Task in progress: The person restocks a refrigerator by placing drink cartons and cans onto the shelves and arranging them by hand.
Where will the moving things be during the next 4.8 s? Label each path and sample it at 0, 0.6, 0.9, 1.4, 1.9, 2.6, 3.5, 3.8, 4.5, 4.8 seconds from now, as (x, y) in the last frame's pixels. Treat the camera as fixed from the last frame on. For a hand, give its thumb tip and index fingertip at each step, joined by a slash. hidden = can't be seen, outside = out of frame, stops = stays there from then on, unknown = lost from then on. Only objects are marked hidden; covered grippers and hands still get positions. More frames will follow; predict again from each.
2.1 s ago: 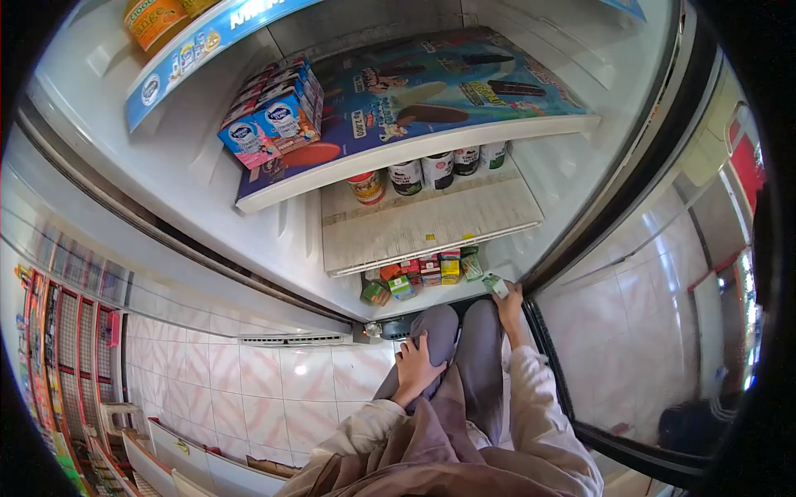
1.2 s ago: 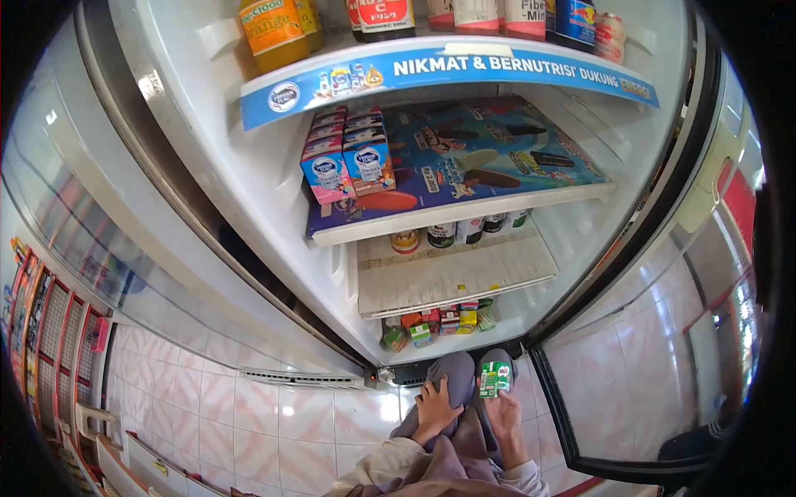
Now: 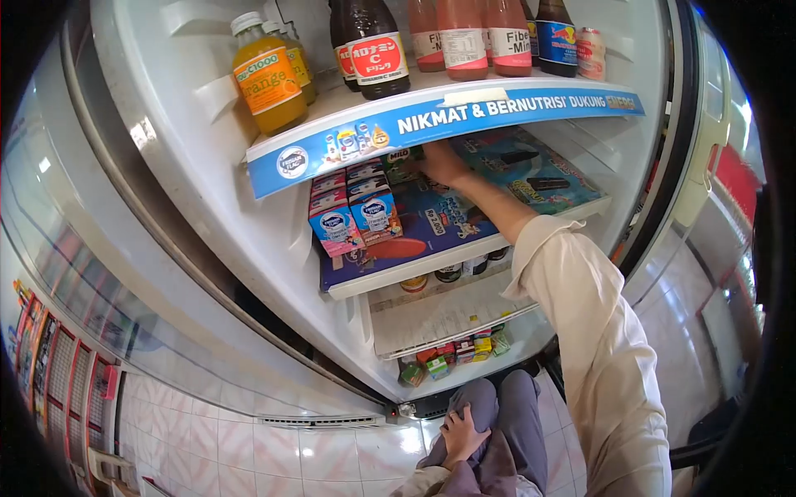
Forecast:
green Milo carton: (500, 342) (500, 342) (500, 342) (500, 342) (517, 346) (548, 253) (419, 190) (408, 182) stops
right hand: (400, 170)/(403, 127) (406, 164)/(407, 126) (548, 250)/(545, 243) (498, 361)/(513, 342) (509, 354)/(528, 339) (522, 258)/(559, 217) (428, 209)/(430, 160) (419, 201)/(422, 152) (578, 262)/(584, 250) (518, 356)/(520, 345)

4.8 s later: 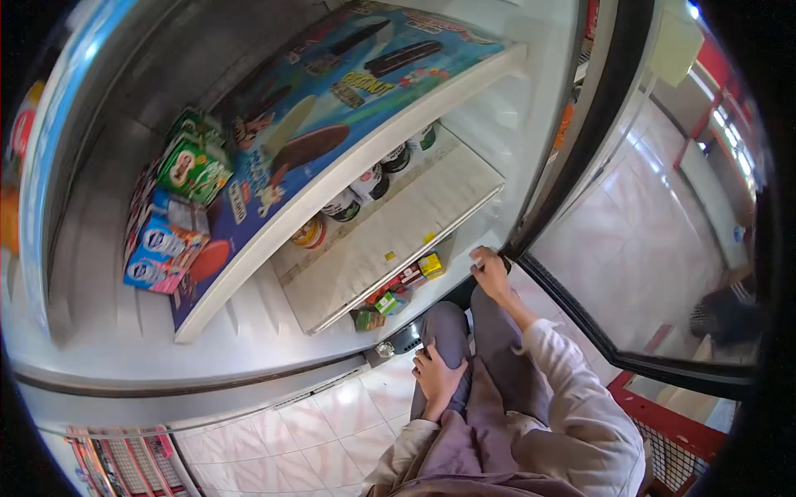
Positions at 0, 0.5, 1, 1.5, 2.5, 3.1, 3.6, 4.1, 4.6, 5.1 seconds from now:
green Milo carton: hidden hidden (471, 249) (456, 328) (216, 167) (194, 202) stops
green Milo carton: hidden hidden (475, 236) (461, 273) (203, 113) (218, 116) (267, 104) (223, 111) (220, 114) (197, 121)
right hand: (473, 268)/(471, 255) (442, 239)/(435, 218) (474, 266)/(466, 233) (452, 369)/(425, 257) (223, 185)/(179, 145) (199, 200)/(157, 174) (285, 117)/(271, 50) (246, 117)/(214, 71) (254, 109)/(213, 82) (178, 122)/(202, 110)

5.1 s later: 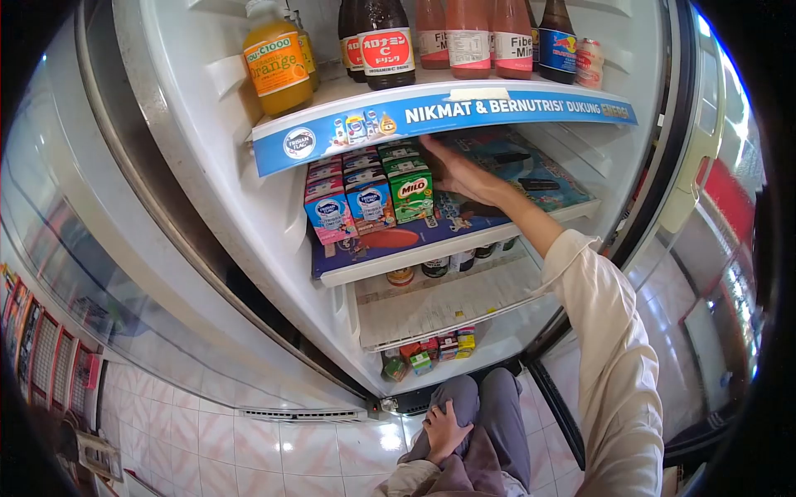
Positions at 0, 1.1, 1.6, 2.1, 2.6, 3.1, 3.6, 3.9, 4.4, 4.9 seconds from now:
left hand: (471, 424)/(448, 401) (470, 423)/(448, 399) (468, 423)/(447, 399) (467, 427)/(449, 396) (475, 408)/(457, 376) (477, 399)/(471, 371) (470, 397)/(474, 377) stops
right hand: (420, 142)/(411, 142) (401, 125)/(404, 107) (516, 373)/(519, 356) (488, 408)/(505, 375) (482, 400)/(498, 371) stops

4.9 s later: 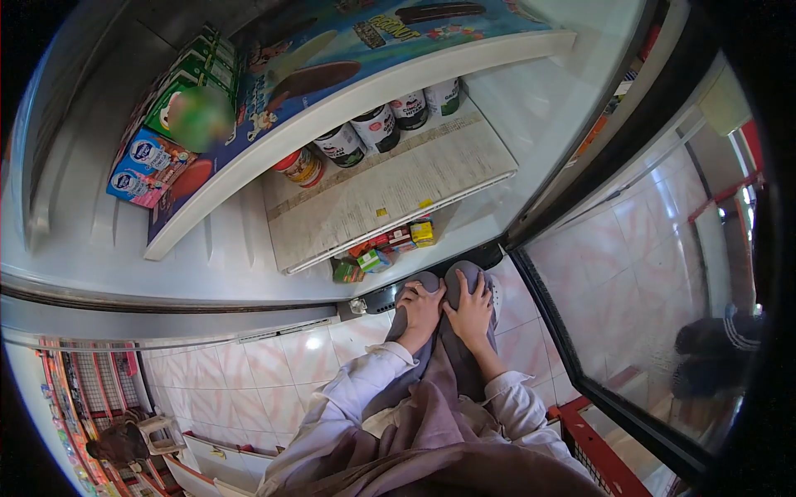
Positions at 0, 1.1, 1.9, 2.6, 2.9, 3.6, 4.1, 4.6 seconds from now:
green and orange NutriSari carton: (347, 271) (347, 271) (350, 268) (349, 303) (364, 341) (380, 372) (312, 207) (263, 26)
left hand: (438, 298)/(439, 278) (396, 251)/(369, 222) (356, 272)/(333, 249) (359, 304)/(336, 285) (372, 351)/(349, 316) (383, 392)/(362, 345) (431, 364)/(425, 345) (430, 359)/(426, 343)
right hand: (445, 306)/(461, 271) (446, 304)/(463, 270) (445, 305)/(462, 271) (445, 306)/(461, 273) (434, 329)/(448, 290) (403, 385)/(404, 359) (322, 269)/(335, 187) (257, 39)/(279, 12)

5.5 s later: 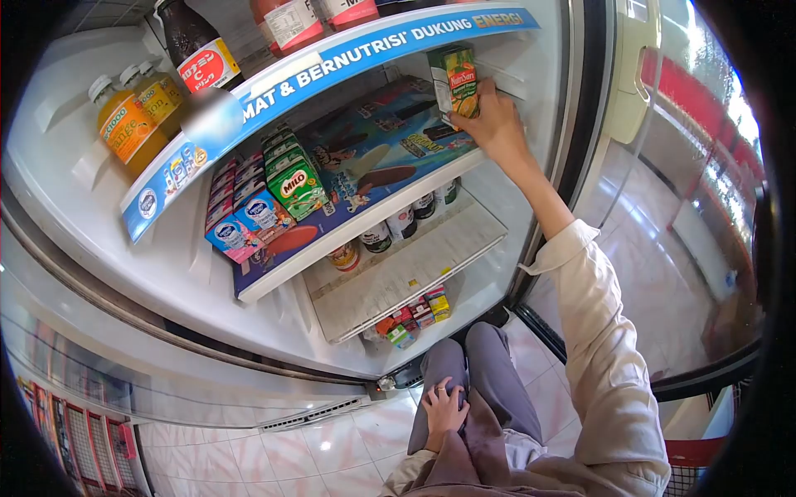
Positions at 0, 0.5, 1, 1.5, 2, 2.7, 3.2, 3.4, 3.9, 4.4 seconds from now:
tall blue and green milk carton: (399, 335) (399, 335) (399, 335) (399, 335) (399, 335) (404, 340) (402, 296) (419, 182) (399, 97) (414, 84)
left hand: (464, 404)/(460, 391) (464, 403)/(460, 392) (465, 404)/(461, 391) (465, 402)/(459, 389) (442, 358)/(432, 349) (407, 346)/(398, 327) (412, 337)/(386, 322) (411, 217)/(398, 173) (405, 81)/(366, 62) (432, 107)/(411, 92)
right hand: (450, 114)/(478, 91) (462, 108)/(483, 102) (462, 108)/(484, 104) (487, 283)/(487, 265) (476, 367)/(488, 334) stops

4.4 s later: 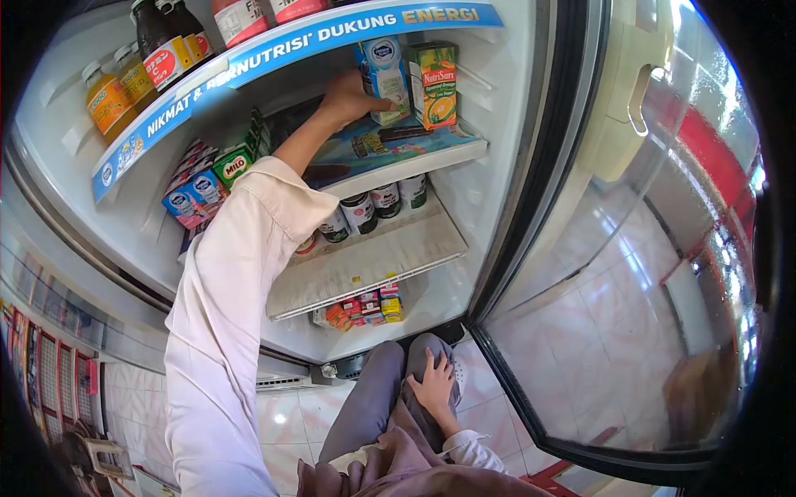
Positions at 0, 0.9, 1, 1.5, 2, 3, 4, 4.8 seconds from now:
tall blue and green milk carton: (384, 81) (406, 61) (405, 60) (406, 60) (407, 67) stops
red Calcium drink carton: (352, 308) (352, 308) (352, 308) (352, 308) (352, 308) (355, 317) (336, 371) (374, 106)
left hand: (395, 107)/(381, 89) (412, 109)/(413, 73) (416, 110)/(413, 69) (418, 113)/(411, 75) (381, 338)/(391, 334) (359, 326)/(353, 310) (343, 381)/(331, 355) (386, 90)/(356, 62)

